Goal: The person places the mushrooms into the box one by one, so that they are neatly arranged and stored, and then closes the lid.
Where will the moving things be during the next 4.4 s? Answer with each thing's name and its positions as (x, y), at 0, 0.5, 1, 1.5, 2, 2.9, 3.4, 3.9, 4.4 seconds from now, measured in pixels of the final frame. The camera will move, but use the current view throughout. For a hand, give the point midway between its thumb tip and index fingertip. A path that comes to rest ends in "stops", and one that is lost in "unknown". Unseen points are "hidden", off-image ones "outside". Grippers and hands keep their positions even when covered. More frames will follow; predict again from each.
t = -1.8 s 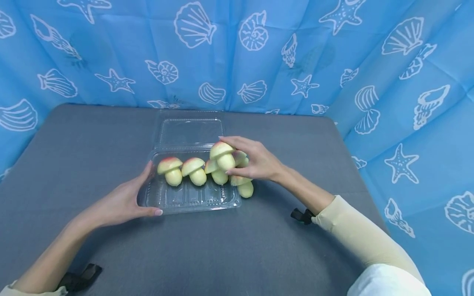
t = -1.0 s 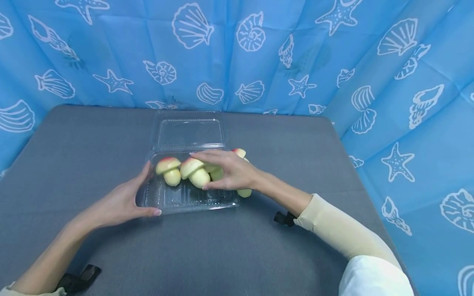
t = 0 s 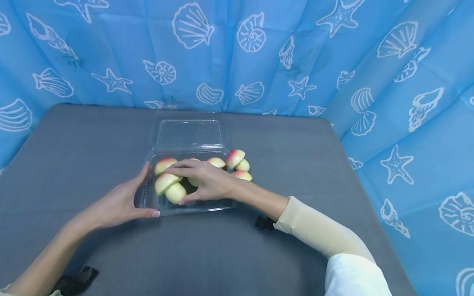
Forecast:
yellow mushroom with red-tipped cap: (170, 187) (163, 192) (162, 195) (169, 198) stops
yellow mushroom with red-tipped cap: (242, 179) (242, 179) (242, 179) (242, 179) (242, 179) (242, 179) (242, 179) (242, 179) (246, 189)
right hand: (176, 189) (170, 193) (171, 194) (177, 192) (190, 184) (230, 173) (241, 173) (250, 179) (245, 187)

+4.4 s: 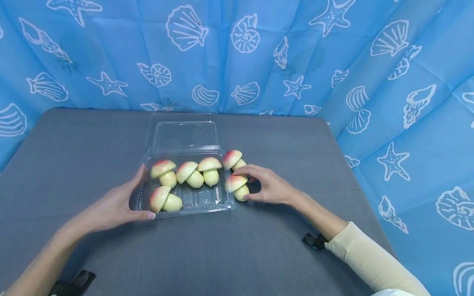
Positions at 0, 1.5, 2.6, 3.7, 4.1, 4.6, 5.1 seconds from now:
yellow mushroom with red-tipped cap: (238, 187) (237, 172) (204, 182) (193, 193) stops
right hand: (242, 187) (242, 174) (210, 183) (200, 191) (203, 194) (205, 189) (214, 181)

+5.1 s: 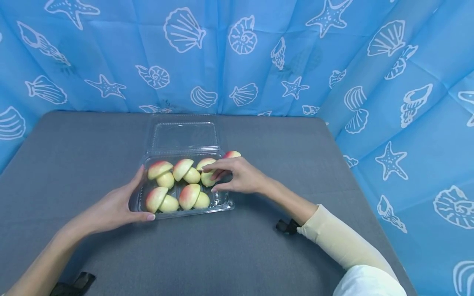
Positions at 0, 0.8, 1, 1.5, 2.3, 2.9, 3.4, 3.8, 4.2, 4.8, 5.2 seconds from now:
yellow mushroom with red-tipped cap: (233, 160) (233, 160) (233, 160) (233, 160) (234, 163) (239, 161) (242, 159) (241, 155) (238, 155) (230, 161) (225, 166)
right hand: (213, 182) (230, 164) (235, 162) (239, 161) (237, 163) (244, 160) (247, 158) (246, 156) (243, 155) (235, 160) (230, 165)

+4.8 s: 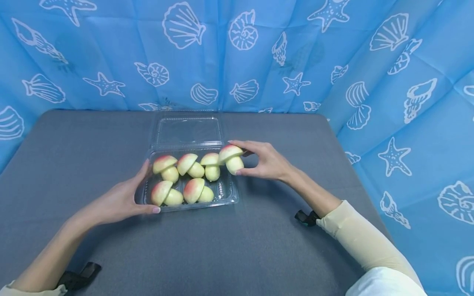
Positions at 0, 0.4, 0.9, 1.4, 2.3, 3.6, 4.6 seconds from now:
yellow mushroom with red-tipped cap: (232, 159) (227, 164) (220, 173) (217, 181) stops
right hand: (237, 158) (232, 163) (226, 173) (222, 182) (223, 181) (232, 149) (230, 138)

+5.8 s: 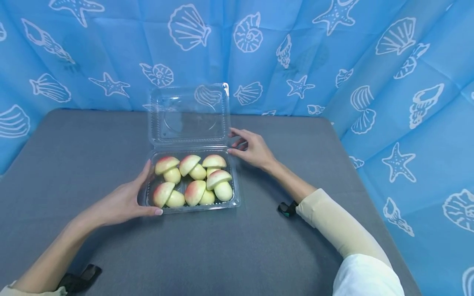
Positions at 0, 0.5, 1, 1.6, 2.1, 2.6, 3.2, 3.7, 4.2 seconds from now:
clear plastic box lid: (189, 114) (187, 110) (188, 159) (188, 166) (191, 175) stops
left hand: (161, 185) (160, 182) (158, 180) (154, 179) (156, 189) (157, 185) (158, 186) (156, 186) (151, 187)
right hand: (233, 140) (235, 145) (237, 152) (237, 153) (236, 154) (236, 159) (239, 177) stops

